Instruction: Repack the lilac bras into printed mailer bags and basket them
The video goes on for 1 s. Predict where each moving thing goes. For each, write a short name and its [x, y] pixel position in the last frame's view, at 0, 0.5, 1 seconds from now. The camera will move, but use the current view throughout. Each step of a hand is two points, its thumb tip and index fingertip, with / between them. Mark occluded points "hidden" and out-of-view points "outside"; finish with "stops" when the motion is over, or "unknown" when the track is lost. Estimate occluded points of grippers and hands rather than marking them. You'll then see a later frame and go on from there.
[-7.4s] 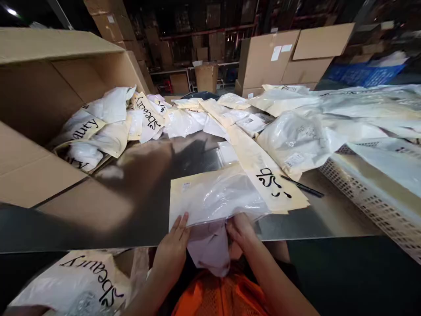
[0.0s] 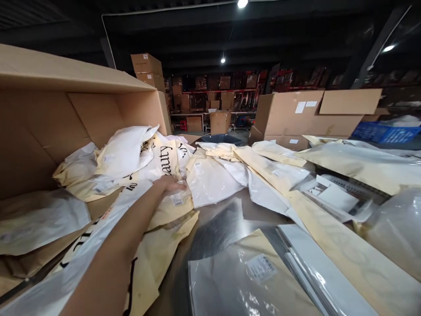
crumpled cream and white package: hidden [134, 211] [115, 280]

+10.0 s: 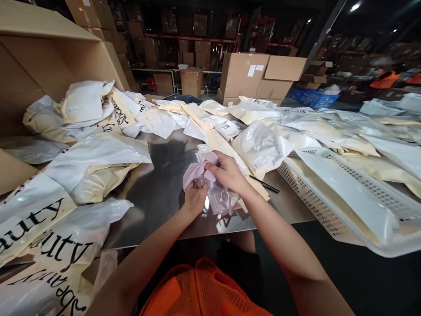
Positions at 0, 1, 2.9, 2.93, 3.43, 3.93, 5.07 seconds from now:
lilac bra: [201, 174] [172, 203] [190, 196] [190, 197] [195, 200] [189, 198] [270, 192]
cream printed mailer bag: hidden hidden hidden hidden hidden [224, 172] [226, 154]
left hand: [204, 191]/[209, 181] [148, 226]/[141, 206] [108, 168]/[103, 187] [115, 167]/[111, 187] [191, 193]/[195, 187] [131, 229]/[135, 216] [242, 176]/[239, 172]
right hand: [206, 163]/[206, 162] [173, 184]/[173, 181] [270, 148]/[264, 146] [269, 146]/[262, 144] [207, 158]/[207, 147] [189, 214]/[179, 191] [312, 187]/[291, 181]

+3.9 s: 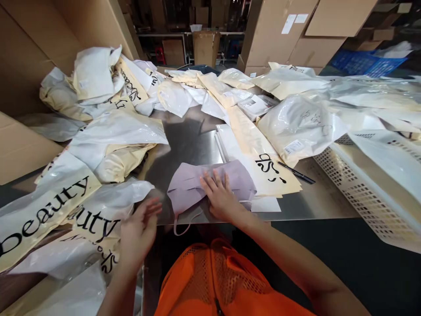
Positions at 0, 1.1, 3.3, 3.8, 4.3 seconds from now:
lilac bra: [210, 184] [318, 187] [281, 208] [249, 210] [293, 220]
cream printed mailer bag: [253, 158] [257, 136] [190, 167] [205, 191] [237, 167]
left hand: [154, 212]/[157, 200] [272, 163]/[268, 158] [207, 177]/[204, 177] [224, 193]/[224, 190] [182, 202]/[194, 191]
right hand: [211, 201]/[200, 177] [391, 187]/[353, 176] [311, 209]/[292, 210] [285, 197]/[264, 194] [316, 202]/[287, 197]

